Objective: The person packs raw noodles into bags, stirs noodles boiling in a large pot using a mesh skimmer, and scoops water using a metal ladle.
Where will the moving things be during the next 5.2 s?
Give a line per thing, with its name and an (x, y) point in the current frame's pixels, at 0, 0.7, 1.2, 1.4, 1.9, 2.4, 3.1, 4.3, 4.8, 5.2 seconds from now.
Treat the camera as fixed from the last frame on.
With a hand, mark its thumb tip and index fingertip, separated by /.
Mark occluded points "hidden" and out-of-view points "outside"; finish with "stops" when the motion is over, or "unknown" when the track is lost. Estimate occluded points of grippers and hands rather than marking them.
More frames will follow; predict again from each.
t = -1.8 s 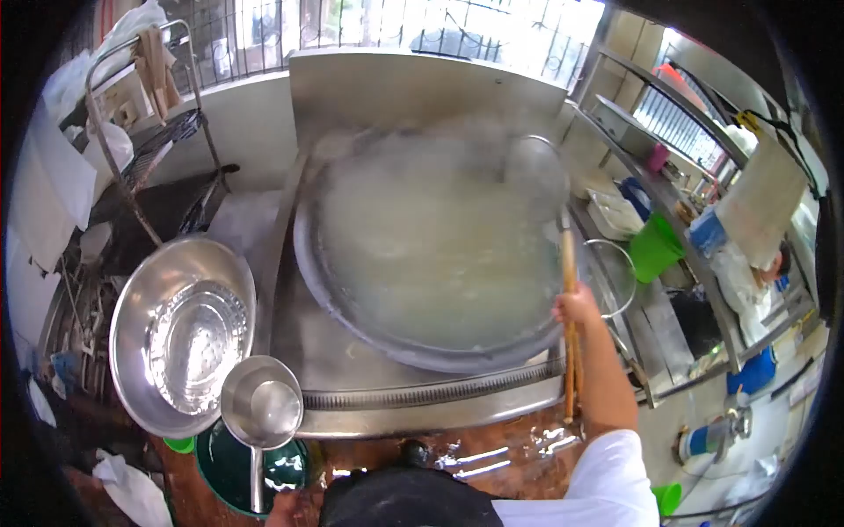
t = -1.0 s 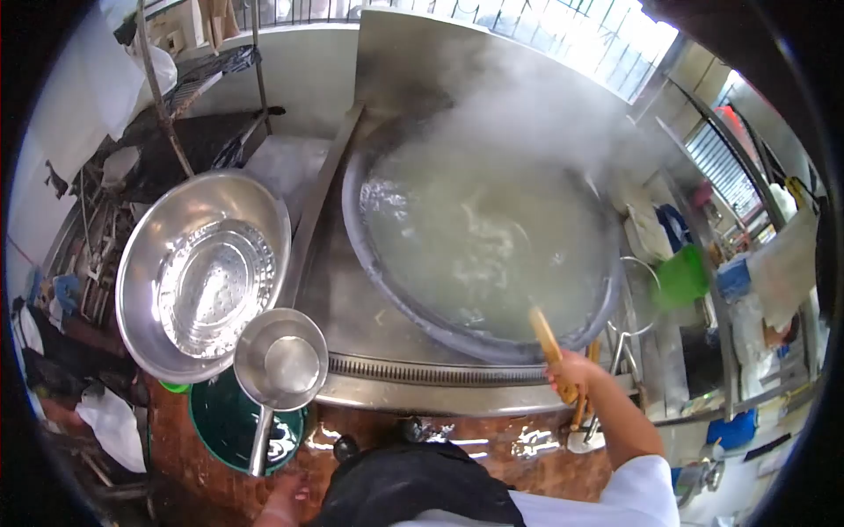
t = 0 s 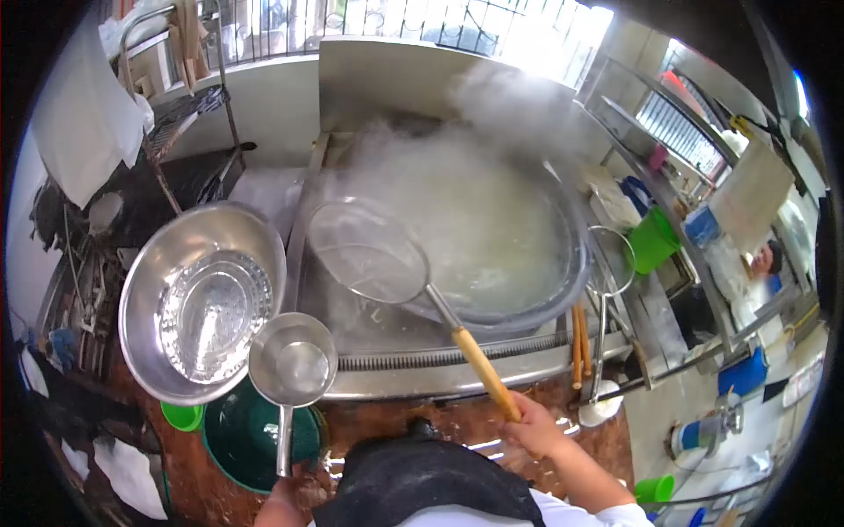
mesh skimmer with wooden handle: (377, 256) (531, 160) (494, 188) (460, 195) (409, 205) (423, 256) (418, 274) (608, 267) stops
left hand: (311, 467)/(314, 474) (312, 462)/(317, 470) (326, 475)/(333, 483) (325, 473)/(332, 481) (313, 467)/(318, 475) (308, 484)/(311, 491) (342, 482)/(346, 478) (343, 504)/(343, 506) (287, 501)/(299, 507) (252, 440)/(264, 438)
right hand: (500, 426)/(499, 397) (555, 286)/(560, 275) (504, 242)/(503, 246) (482, 252)/(482, 255) (450, 291)/(450, 290) (474, 446)/(474, 426) (526, 453)/(531, 429) (574, 353)/(593, 343) (560, 353)/(577, 336) (557, 381)/(568, 367)

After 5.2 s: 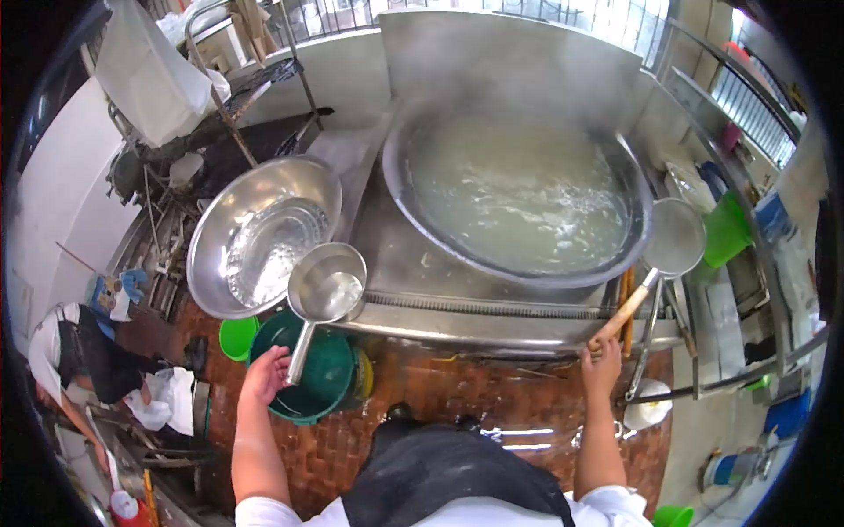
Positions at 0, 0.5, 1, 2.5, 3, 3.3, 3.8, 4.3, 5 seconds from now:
metal water ladle: (326, 287) (335, 279) (344, 222) (303, 163) (309, 167) (317, 176) (335, 253) (344, 259) (271, 398)
left hand: (273, 348)/(288, 351) (323, 348)/(332, 339) (311, 266)/(327, 265) (279, 209)/(283, 203) (281, 218)/(285, 212) (286, 234)/(291, 219) (301, 324)/(304, 312) (348, 348)/(342, 332) (280, 437)/(278, 434)
right hand: (588, 354)/(603, 340) (574, 372)/(584, 364) (532, 384)/(544, 378) (520, 412)/(528, 411) (509, 421)/(517, 422) (498, 430)/(508, 430) (510, 452)/(515, 449) (508, 507)/(508, 506) (470, 477)/(470, 476)

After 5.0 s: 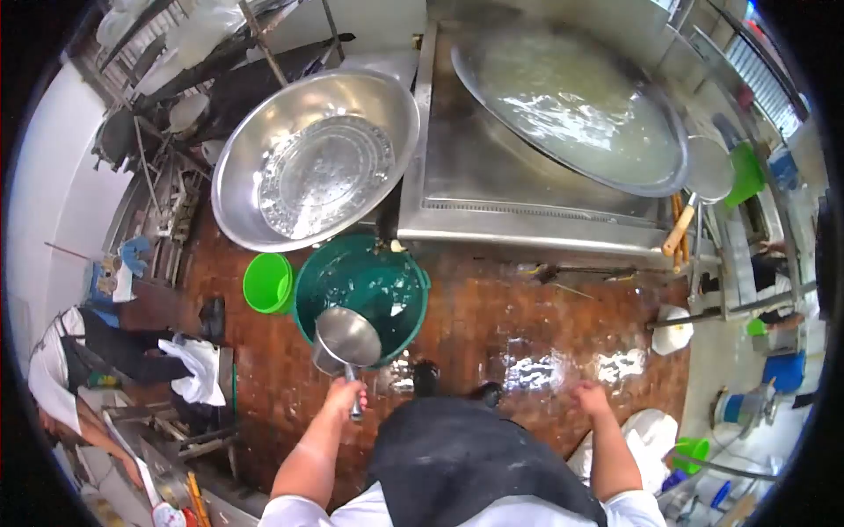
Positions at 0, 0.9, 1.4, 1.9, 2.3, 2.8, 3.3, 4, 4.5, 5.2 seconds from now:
metal water ladle: (347, 343) (411, 318) (568, 348) (606, 388) (605, 441) (579, 411) (595, 417) (599, 421) (404, 327) (377, 312)
left hand: (364, 388)/(360, 385) (401, 386)/(397, 375) (503, 420)/(503, 409) (578, 341)/(579, 340) (460, 315)/(452, 321) (420, 368)/(415, 368) (439, 364)/(434, 365) (450, 377)/(442, 379) (459, 360)/(466, 365) (392, 346)/(387, 350)
right hand: (573, 389)/(570, 389) (496, 398)/(499, 395) (530, 393)/(530, 395) (580, 431)/(580, 428) (584, 476)/(586, 472) (562, 418)/(560, 423) (583, 441)/(580, 441) (575, 432)/(571, 436) (488, 397)/(486, 398) (542, 431)/(542, 435)

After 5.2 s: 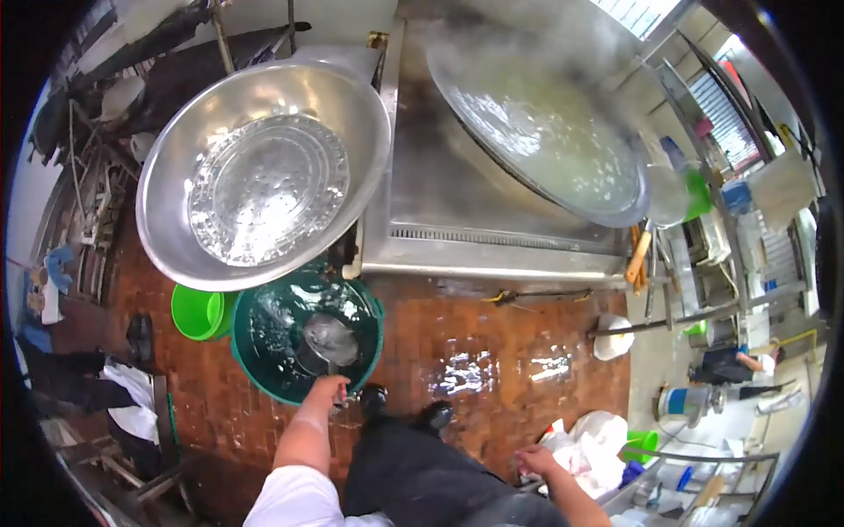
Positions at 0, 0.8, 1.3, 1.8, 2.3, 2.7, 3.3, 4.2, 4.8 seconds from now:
metal water ladle: (328, 345) (467, 298) (420, 42) outside (387, 3) (393, 40) (475, 127) (458, 206) (332, 375)
left hand: (348, 383)/(343, 388) (451, 417)/(456, 387) (425, 82)/(427, 87) (403, 7)/(401, 8) (371, 31)/(361, 34) (375, 85)/(362, 85) (467, 227)/(446, 208) (477, 323)/(456, 296) (366, 407)/(361, 409)
right hand: (518, 454)/(518, 457) (550, 420)/(546, 425) (554, 402)/(552, 405) (541, 381)/(539, 384) (559, 351)/(556, 358) (569, 364)/(565, 366) (544, 283)/(538, 289) (546, 255)/(544, 262) (555, 363)/(554, 360)

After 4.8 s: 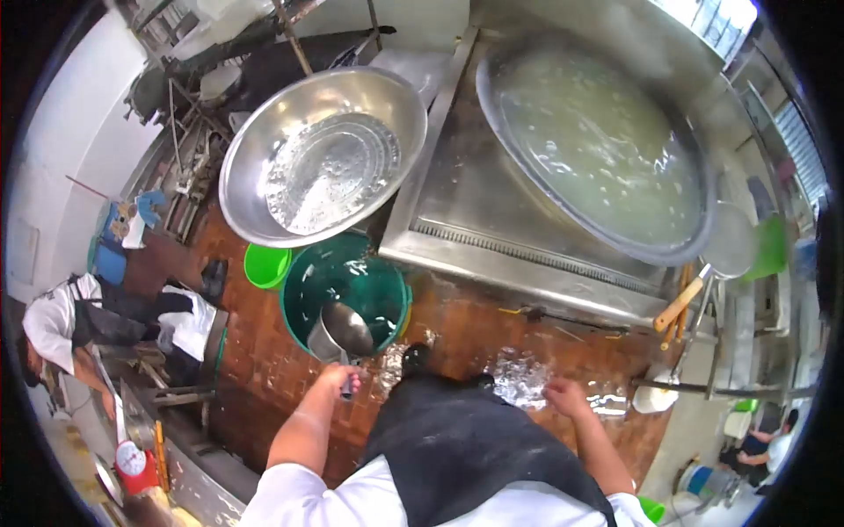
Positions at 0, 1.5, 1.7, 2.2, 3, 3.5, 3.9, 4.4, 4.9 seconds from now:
metal water ladle: (340, 335) (456, 260) (481, 237) (482, 196) (447, 191) (445, 221) (463, 222) (447, 221) (448, 224)
left hand: (359, 371)/(355, 371) (402, 358)/(419, 342) (416, 310)/(430, 308) (435, 196)/(444, 197) (438, 256)/(437, 252) (434, 286)/(430, 283) (446, 288)/(443, 284) (433, 289)/(429, 285) (436, 291)/(430, 285)
right hand: (544, 392)/(547, 388) (404, 322)/(402, 326) (431, 296)/(435, 298) (449, 259)/(454, 263) (526, 270)/(534, 275) (579, 271)/(577, 266) (586, 275)/(586, 277) (517, 257)/(517, 259) (534, 261)/(540, 262)

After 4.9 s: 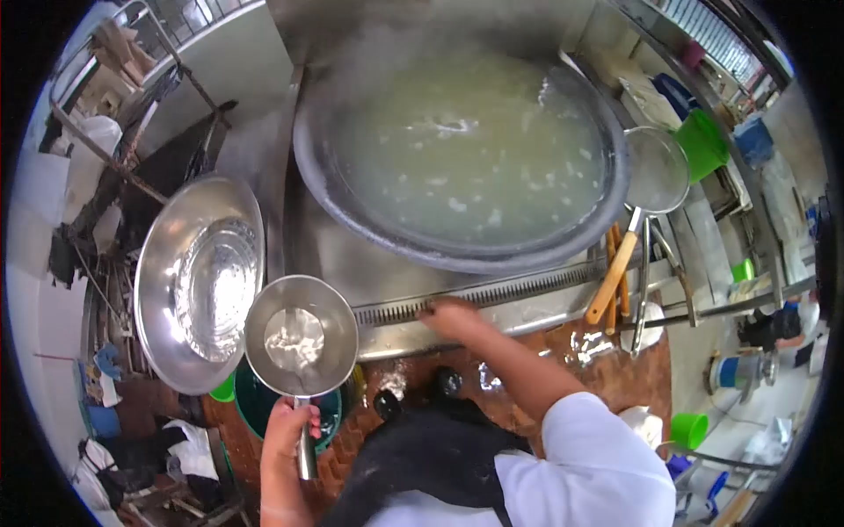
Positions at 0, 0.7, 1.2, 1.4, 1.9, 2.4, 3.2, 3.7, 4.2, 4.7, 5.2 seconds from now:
metal water ladle: (301, 341) (291, 300) (285, 420) (279, 425) (308, 414) (293, 415) (313, 307) (323, 303) (314, 295) (311, 294) (299, 297)
left hand: (315, 411)/(311, 403) (305, 377)/(295, 363) (300, 465)/(301, 460) (298, 451)/(299, 452) (328, 424)/(327, 425) (307, 458)/(310, 455) (323, 386)/(317, 369) (336, 374)/(333, 365) (326, 360)/(325, 352) (316, 350)/(323, 343) (279, 434)/(278, 440)
right hand: (417, 318)/(429, 309) (419, 305)/(426, 301) (435, 306)/(452, 300) (371, 318)/(391, 317) (370, 319)/(387, 319) (374, 320)/(390, 321) (366, 282)/(356, 286) (376, 289)/(370, 292) (372, 298)/(370, 301) (456, 377)/(459, 373) (532, 347)/(535, 347)

